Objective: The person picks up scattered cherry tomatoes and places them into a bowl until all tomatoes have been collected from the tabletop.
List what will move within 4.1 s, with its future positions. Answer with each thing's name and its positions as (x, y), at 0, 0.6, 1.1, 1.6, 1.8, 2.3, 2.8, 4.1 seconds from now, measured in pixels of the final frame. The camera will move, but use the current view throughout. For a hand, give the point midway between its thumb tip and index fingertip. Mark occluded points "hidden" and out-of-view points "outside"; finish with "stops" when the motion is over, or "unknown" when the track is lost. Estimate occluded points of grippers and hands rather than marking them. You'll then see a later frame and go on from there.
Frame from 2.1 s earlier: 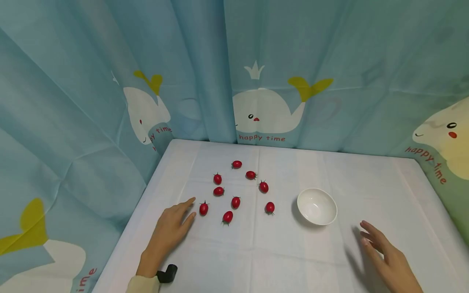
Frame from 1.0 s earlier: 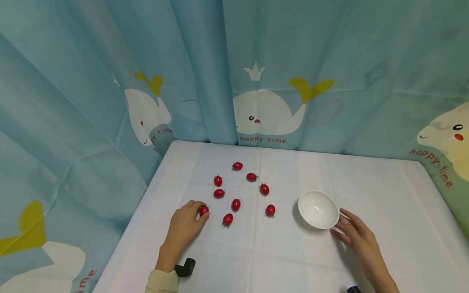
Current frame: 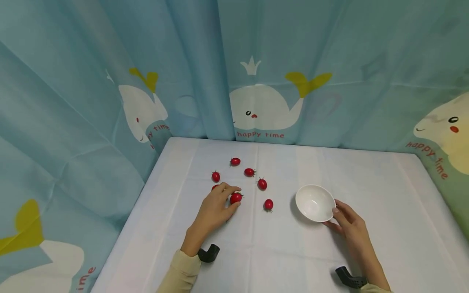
red cherry tomato: (236, 198) (262, 197) (286, 199) (306, 200) (312, 202) (318, 208) (318, 209) (314, 212)
left hand: (240, 198) (264, 199) (288, 202) (308, 204) (313, 205) (320, 210) (320, 213) (303, 204)

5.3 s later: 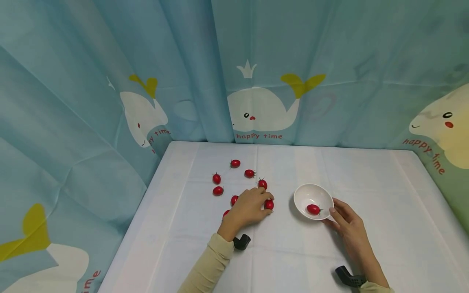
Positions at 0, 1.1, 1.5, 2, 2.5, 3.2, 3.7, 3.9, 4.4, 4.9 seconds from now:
red cherry tomato: (269, 204) (283, 196) (297, 197) (317, 201) (322, 204) (321, 207) (320, 206) (320, 206) stops
left hand: (272, 207) (286, 199) (301, 199) (319, 203) (326, 206) (323, 209) (323, 206) (323, 205) (313, 196) (286, 187)

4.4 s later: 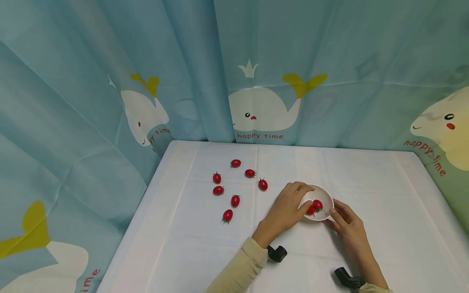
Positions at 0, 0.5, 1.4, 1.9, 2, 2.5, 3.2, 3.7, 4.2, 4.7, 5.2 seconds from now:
red cherry tomato: (262, 185) (262, 185) (264, 186) (264, 187) (264, 187) (270, 187) (278, 186) (282, 187) (294, 190) (302, 192) (307, 196)
left hand: (314, 196) (287, 187) (267, 184) (267, 187) (267, 187) (272, 187) (277, 184) (282, 184) (293, 187) (301, 190) (307, 195)

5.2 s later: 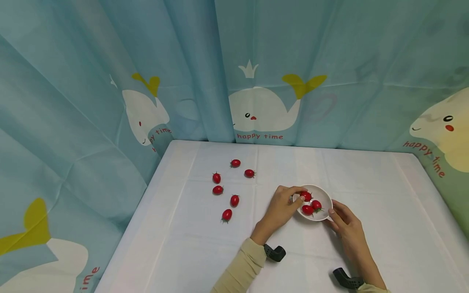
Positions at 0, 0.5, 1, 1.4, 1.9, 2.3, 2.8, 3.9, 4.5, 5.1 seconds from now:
left hand: (306, 196) (308, 199) (307, 200) (307, 202) (309, 203) (310, 202) (306, 197) (255, 195) (238, 196) (239, 198)

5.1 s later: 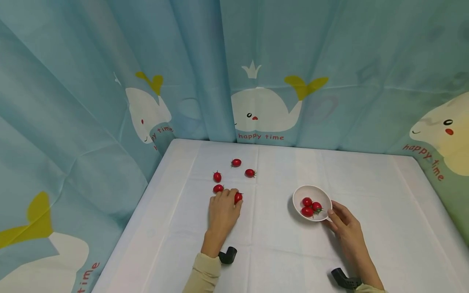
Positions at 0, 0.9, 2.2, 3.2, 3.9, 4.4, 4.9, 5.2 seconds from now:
red cherry tomato: (238, 197) (270, 195) (308, 196) (312, 201) stops
left hand: (239, 197) (272, 195) (310, 196) (314, 201) (309, 199) (297, 202) (278, 204) (264, 203)

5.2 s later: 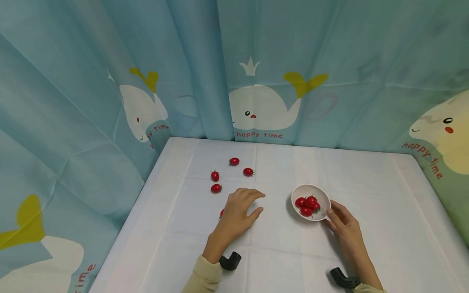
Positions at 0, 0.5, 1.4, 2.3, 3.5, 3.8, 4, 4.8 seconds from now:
red cherry tomato: (222, 213) (223, 213) (225, 214) (238, 208) (290, 196) (300, 196) (306, 197) (311, 203)
left hand: (263, 203) (242, 206) (230, 214) (243, 210) (296, 197) (306, 197) (312, 199) (316, 205)

